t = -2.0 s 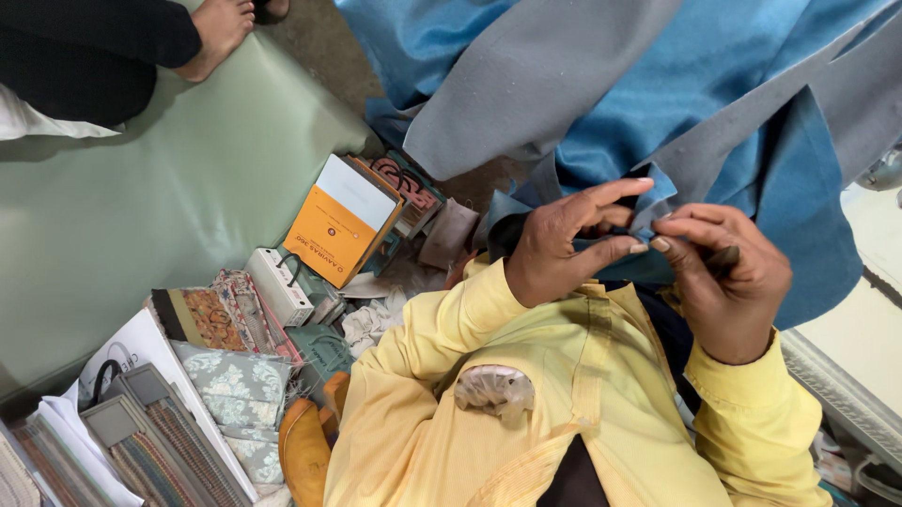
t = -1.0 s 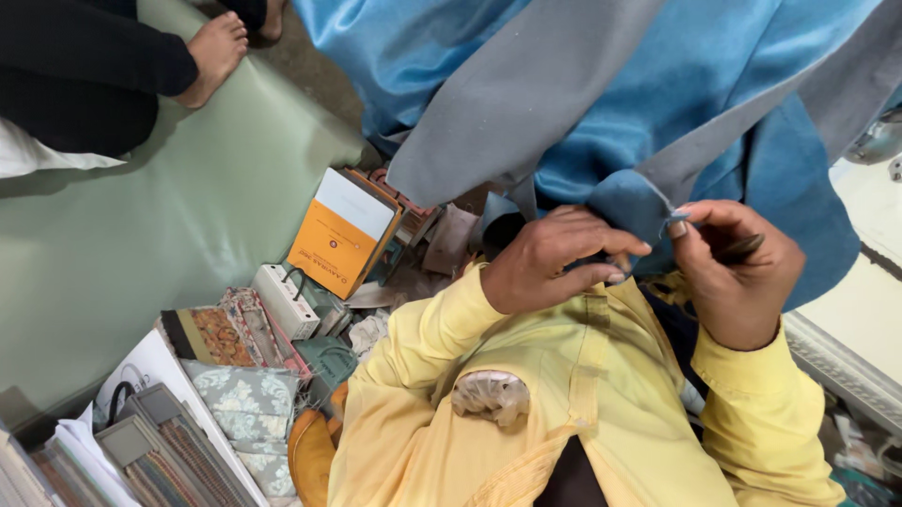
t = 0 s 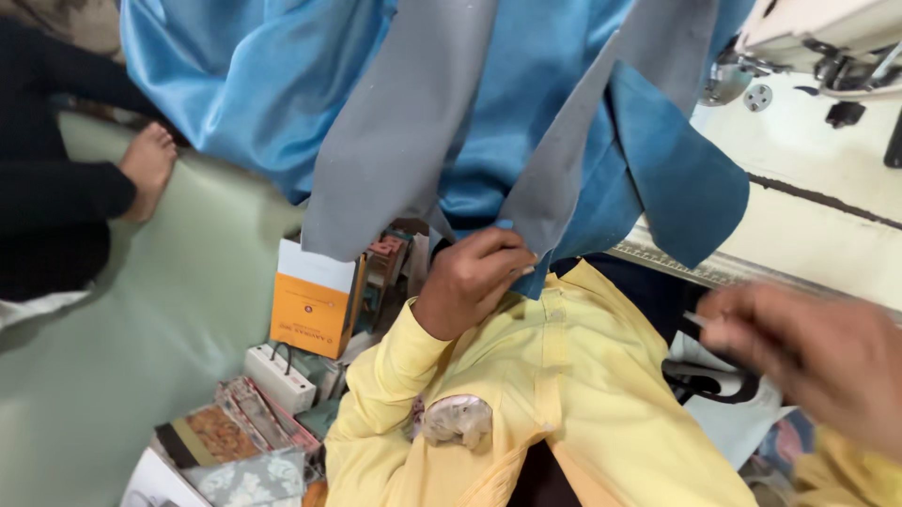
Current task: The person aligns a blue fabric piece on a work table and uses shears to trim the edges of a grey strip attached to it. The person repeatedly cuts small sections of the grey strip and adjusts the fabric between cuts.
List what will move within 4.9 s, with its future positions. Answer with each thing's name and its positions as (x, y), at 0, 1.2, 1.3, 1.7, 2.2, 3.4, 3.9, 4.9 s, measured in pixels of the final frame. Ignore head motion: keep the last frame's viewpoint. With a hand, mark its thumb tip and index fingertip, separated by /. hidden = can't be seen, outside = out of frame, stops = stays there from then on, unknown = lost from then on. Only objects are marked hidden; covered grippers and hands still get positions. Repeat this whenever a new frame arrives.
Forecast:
blue fabric piece with grey strips: (493, 113) (507, 157) (504, 162) (500, 161) (503, 153) (504, 154) (509, 156) (506, 148)
left hand: (521, 269)/(530, 258) (517, 300)/(524, 283) (520, 305)/(526, 292) (532, 322)/(531, 293) (533, 264)/(528, 249) (538, 267)/(531, 259) (498, 288)/(494, 288) (538, 272)/(552, 277)
right hand: (716, 325)/(723, 301) (548, 277)/(545, 247) (549, 274)/(543, 255) (545, 273)/(542, 254) (540, 274)/(540, 245) (546, 283)/(548, 252) (572, 273)/(570, 232) (575, 266)/(571, 253)

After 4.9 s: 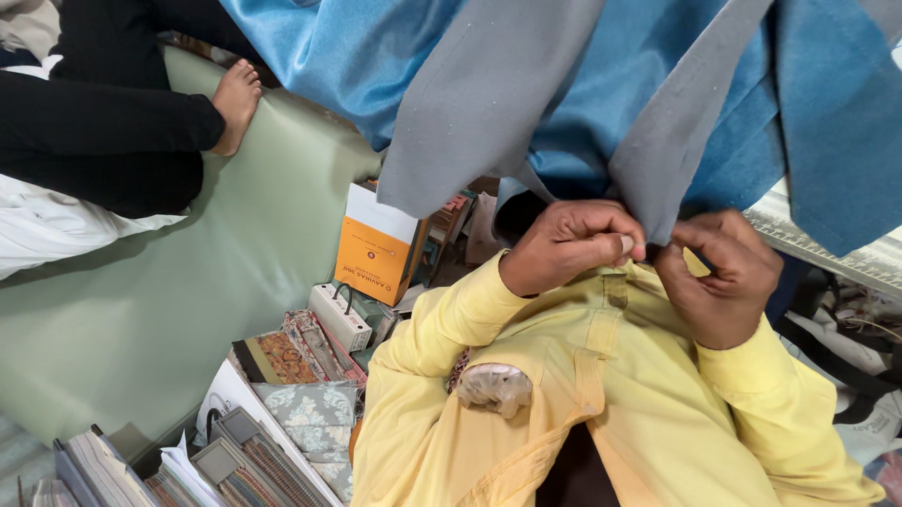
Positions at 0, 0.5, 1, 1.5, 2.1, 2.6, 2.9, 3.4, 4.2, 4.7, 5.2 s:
blue fabric piece with grey strips: (606, 92) (599, 30) outside outside outside (626, 93) (625, 90) (630, 88) (634, 98) (634, 85) (628, 71)
brass-handled shears: hidden outside outside outside (862, 308) (739, 349) (739, 337) outside hidden hidden hidden
left hand: (624, 242)/(639, 249) (620, 234)/(633, 232) (617, 229)/(629, 219) (623, 223)/(630, 212) (612, 218)/(614, 210) (619, 244)/(624, 232) (625, 252)/(630, 238) (639, 225)/(608, 156) (647, 222)/(640, 194) (618, 225)/(590, 186) (629, 232)/(631, 202)
right hand: (669, 240)/(667, 223) outside outside outside (894, 367)/(804, 357) (800, 406)/(755, 401) (773, 390)/(750, 387) outside (647, 257)/(669, 221) (647, 255)/(664, 183) (669, 231)/(682, 145)

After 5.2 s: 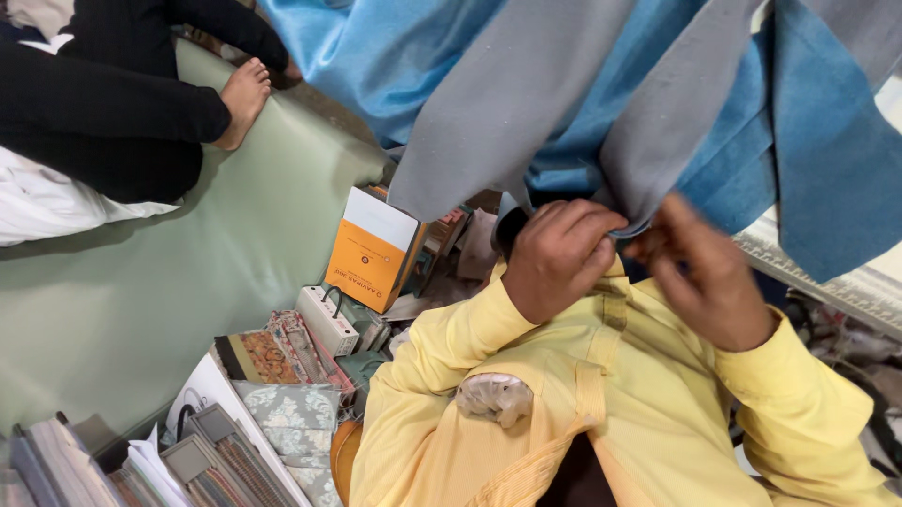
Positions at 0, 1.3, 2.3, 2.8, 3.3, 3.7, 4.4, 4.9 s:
blue fabric piece with grey strips: (620, 99) (622, 106) (636, 78) (642, 77) (631, 94) (632, 89) (622, 94) (616, 103)
left hand: (614, 246)/(618, 218) (604, 238)/(610, 231) (604, 203)/(600, 189) (615, 244)/(609, 222) (630, 261)/(611, 192) (602, 221)/(611, 192) (595, 236)/(599, 220) (610, 230)/(600, 216)
right hand: (650, 248)/(665, 169) (633, 237)/(629, 229) (673, 210)/(668, 208) (649, 246)/(643, 206) (628, 228)/(622, 205) (630, 215)/(619, 206) (637, 218)/(626, 201) (635, 215)/(631, 198)

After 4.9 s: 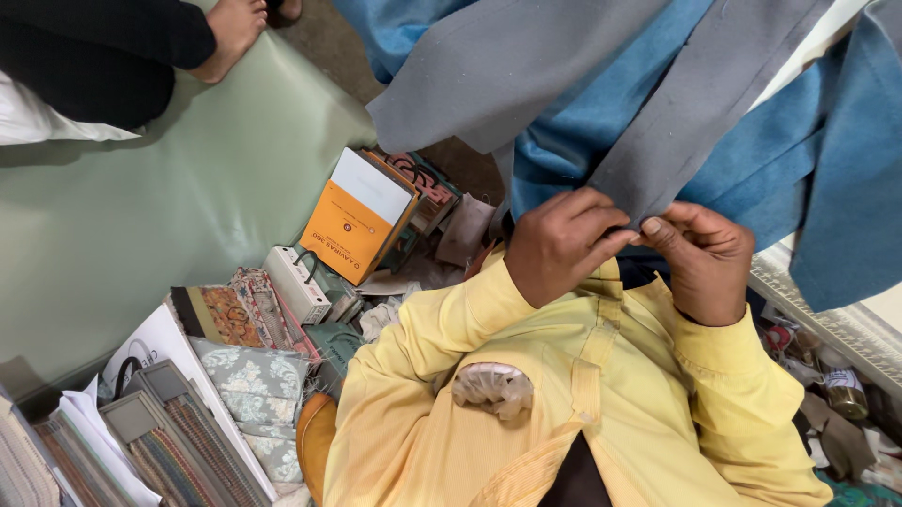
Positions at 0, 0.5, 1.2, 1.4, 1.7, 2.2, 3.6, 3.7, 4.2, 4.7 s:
blue fabric piece with grey strips: (655, 106) (657, 103) (663, 120) (670, 109) (670, 95) (662, 98) (653, 95) (653, 94) (650, 96) (649, 101)
right hand: (648, 224)/(647, 206) (641, 224)/(643, 206) (652, 226)/(653, 216) (652, 229)/(659, 200) (657, 225)/(661, 193) (672, 189)/(677, 210) (648, 229)/(656, 160) (670, 188)/(673, 151) (638, 216)/(639, 207) (638, 222)/(638, 224)

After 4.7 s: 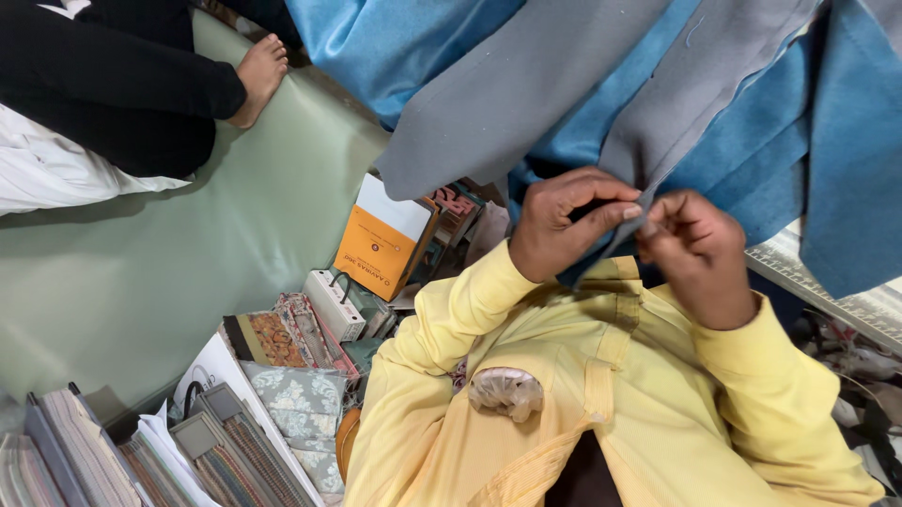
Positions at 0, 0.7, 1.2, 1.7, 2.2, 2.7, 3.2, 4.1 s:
blue fabric piece with grey strips: (641, 106) (648, 103) (647, 97) (650, 81) (648, 86) (646, 65) (647, 16) (651, 62)
left hand: (631, 212)/(634, 197) (627, 208)/(628, 193) (617, 207)/(630, 186) (622, 191)/(629, 173) (617, 195)/(630, 176) (618, 179)/(629, 161) (616, 137)/(625, 121) (623, 178)/(632, 161)
right hand: (647, 225)/(647, 227) (645, 226)/(644, 208) (664, 225)/(653, 222) (691, 193)/(689, 191) (652, 213)/(640, 203) (646, 197)/(647, 185) (644, 179)/(638, 173) (646, 181)/(647, 173)

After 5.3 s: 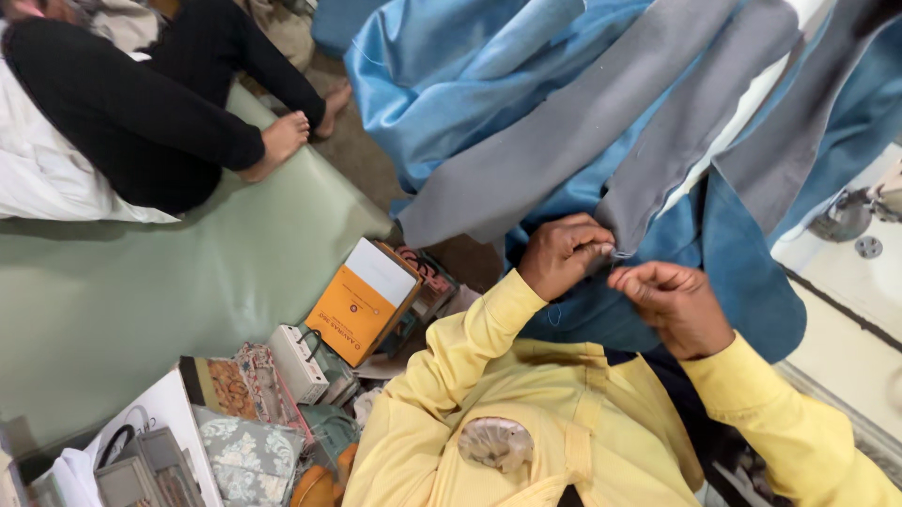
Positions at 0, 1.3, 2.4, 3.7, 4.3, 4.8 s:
blue fabric piece with grey strips: (627, 148) (637, 130) (635, 134) (615, 179) (616, 179) (611, 169)
left hand: (605, 240)/(608, 233) (601, 235)/(604, 227) (607, 233)/(606, 227) (602, 246)/(603, 235) (600, 244)/(611, 231) (620, 250)/(608, 226)
right hand: (615, 310)/(604, 306) (615, 263)/(610, 253) (624, 265)/(618, 260) (726, 336)/(724, 322) (856, 460)/(859, 462) (855, 484)/(855, 486)

